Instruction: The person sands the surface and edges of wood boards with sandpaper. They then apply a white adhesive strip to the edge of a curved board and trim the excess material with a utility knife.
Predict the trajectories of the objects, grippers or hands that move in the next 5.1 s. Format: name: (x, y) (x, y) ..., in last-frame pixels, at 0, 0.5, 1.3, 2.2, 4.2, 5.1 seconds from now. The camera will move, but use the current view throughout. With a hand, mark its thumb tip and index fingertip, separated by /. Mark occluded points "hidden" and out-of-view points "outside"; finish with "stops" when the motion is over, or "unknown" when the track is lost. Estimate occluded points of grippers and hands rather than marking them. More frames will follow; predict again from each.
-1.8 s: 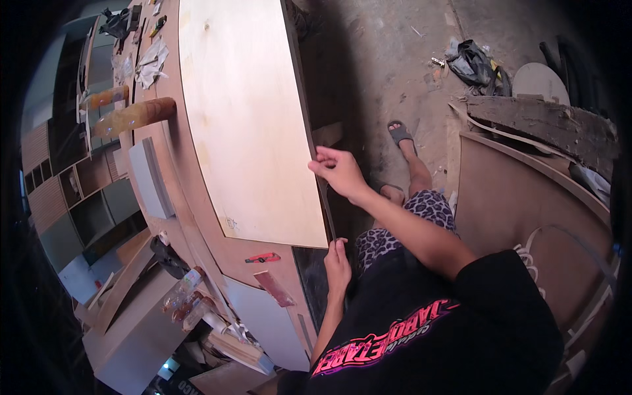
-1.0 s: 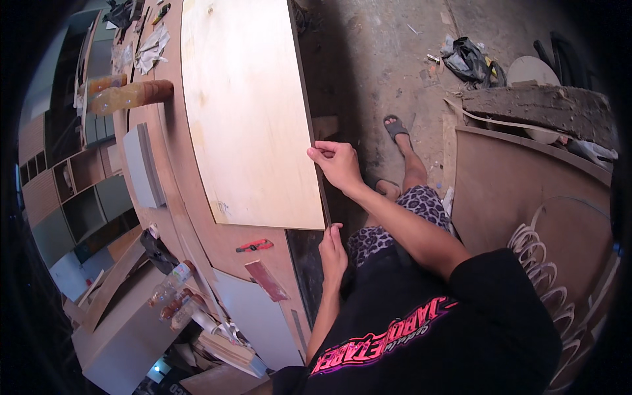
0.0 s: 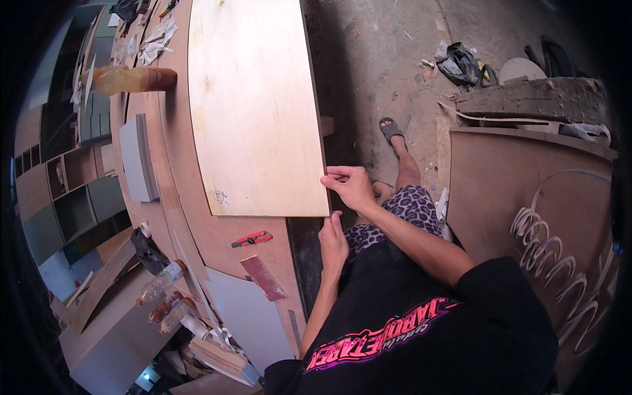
wooden sanding block with red sandpaper: (263, 278) (263, 278) (263, 278) (263, 278) (333, 155) (373, 127)
short dark edge banding strip: hidden hidden (349, 198) (323, 213) (236, 103) (236, 103)
left hand: (335, 214)/(339, 214) (334, 214)/(336, 210) (341, 225)/(335, 224) (330, 217)/(327, 214) (292, 157)/(301, 136) (299, 117)/(289, 95)
right hand: (323, 179)/(328, 169) (326, 197)/(330, 187) (340, 220)/(331, 216) (341, 206)/(333, 209) (312, 133)/(294, 139) (324, 106)/(331, 96)

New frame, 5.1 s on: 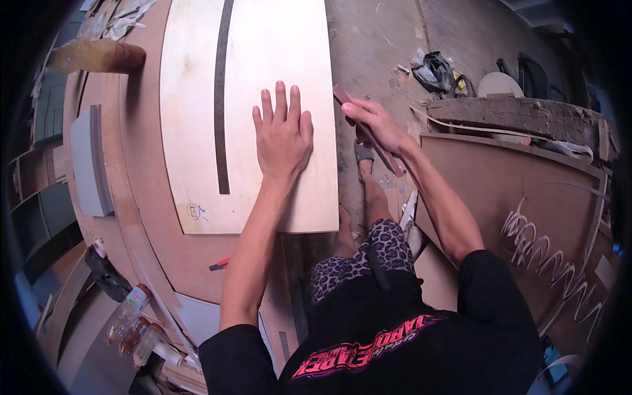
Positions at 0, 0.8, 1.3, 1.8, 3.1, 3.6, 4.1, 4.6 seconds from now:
wooden sanding block with red sandpaper: (369, 131) (369, 235) (354, 229) (346, 235) (346, 152) (333, 188) (336, 125) (332, 56)
left hand: (304, 114)/(295, 87) (306, 110)/(292, 85) (304, 110)/(290, 86) (302, 110)/(289, 86) (300, 124)/(281, 95) outside (286, 5)/outside (289, 3)/outside
right hand: (344, 104)/(339, 94) (352, 232)/(345, 207) (346, 235)/(344, 203) (341, 234)/(339, 204) (335, 111)/(334, 95) (334, 132)/(333, 111) (331, 57)/(328, 51) (326, 1)/(324, 5)

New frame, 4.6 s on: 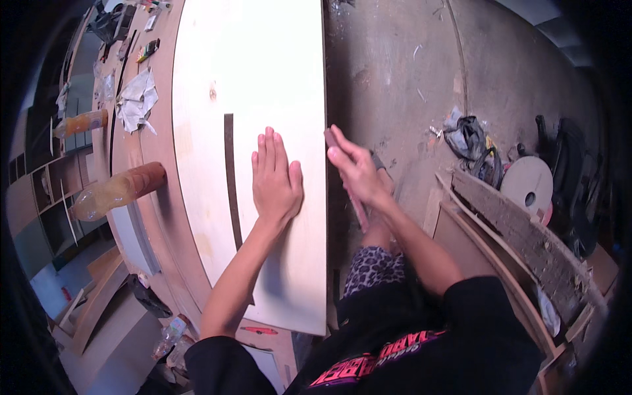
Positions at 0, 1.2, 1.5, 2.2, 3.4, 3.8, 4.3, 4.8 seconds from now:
wooden sanding block with red sandpaper: (347, 180) (349, 67) (352, 122) (344, 29) outside outside outside outside
left hand: (293, 158)/(275, 131) (283, 38)/(261, 20) (283, 8)/outside outside outside outside outside outside
right hand: (332, 163)/(336, 141) (330, 41)/(334, 38) (332, 99)/(336, 81) (328, 9)/(334, 15) outside outside outside outside

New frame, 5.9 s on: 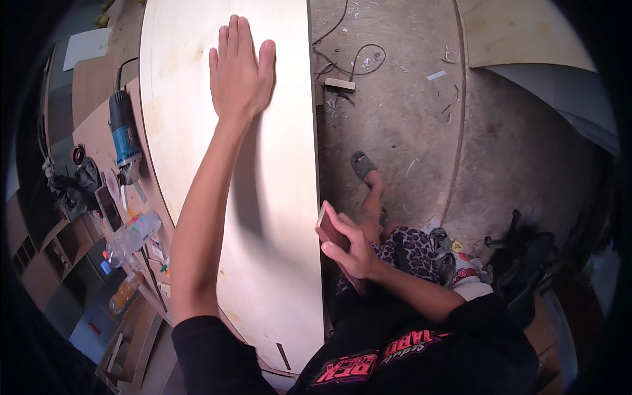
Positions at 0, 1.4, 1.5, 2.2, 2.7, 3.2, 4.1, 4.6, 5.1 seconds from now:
wooden sanding block with red sandpaper: (340, 249) (342, 127) (337, 120) outside outside outside outside outside outside
left hand: (271, 42)/(240, 18) outside outside outside outside outside outside outside outside
right hand: (325, 246)/(329, 202) (318, 117)/(323, 78) (316, 115)/(322, 76) outside outside outside outside outside outside

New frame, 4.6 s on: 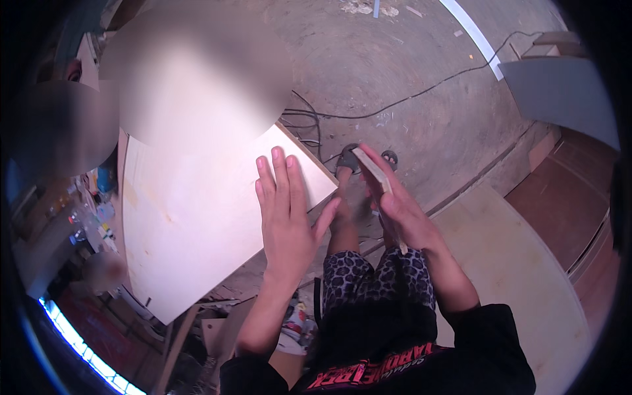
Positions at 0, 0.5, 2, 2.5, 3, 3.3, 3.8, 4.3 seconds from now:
wooden sanding block with red sandpaper: (379, 196) (340, 182) (329, 166) (326, 161) (326, 158) (368, 134) (410, 195) (403, 197)
left hand: (331, 202)/(291, 153) (329, 203)/(293, 157) (335, 199)/(296, 159) (337, 200)/(299, 159) (333, 199)/(299, 160) (326, 208)/(290, 158) (338, 233)/(332, 201) (335, 235)/(312, 192)
right hand: (387, 195)/(371, 150) (346, 205)/(344, 149) (332, 187)/(332, 139) (327, 175)/(328, 129) (320, 168)/(324, 123) (369, 108)/(360, 93) (427, 161)/(410, 152) (419, 166)/(395, 162)

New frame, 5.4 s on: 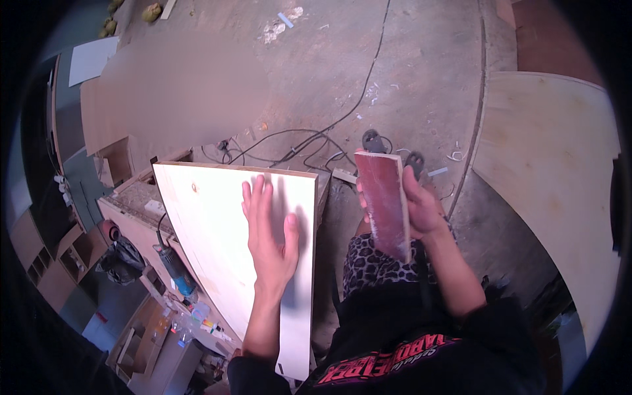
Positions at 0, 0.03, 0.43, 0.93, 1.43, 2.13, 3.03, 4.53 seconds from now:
wooden sanding block with red sandpaper: (384, 205) (383, 214) (370, 249) (326, 278) (327, 246) (327, 299) (279, 311) outside
short dark edge banding strip: (279, 368) (279, 368) (279, 368) (279, 368) (279, 368) (279, 368) (279, 368) (313, 326)
left hand: (289, 216)/(266, 183) (289, 223)/(269, 192) (284, 220)/(275, 199) (286, 218)/(280, 196) (288, 219)/(283, 197) (291, 209)/(283, 192) (301, 356)/(289, 352) outside
right hand: (406, 169)/(365, 163) (407, 172)/(366, 166) (376, 219)/(366, 194) (315, 254)/(328, 218) (319, 195)/(330, 161) (319, 272)/(331, 238) (264, 303)/(263, 284) outside/(318, 381)

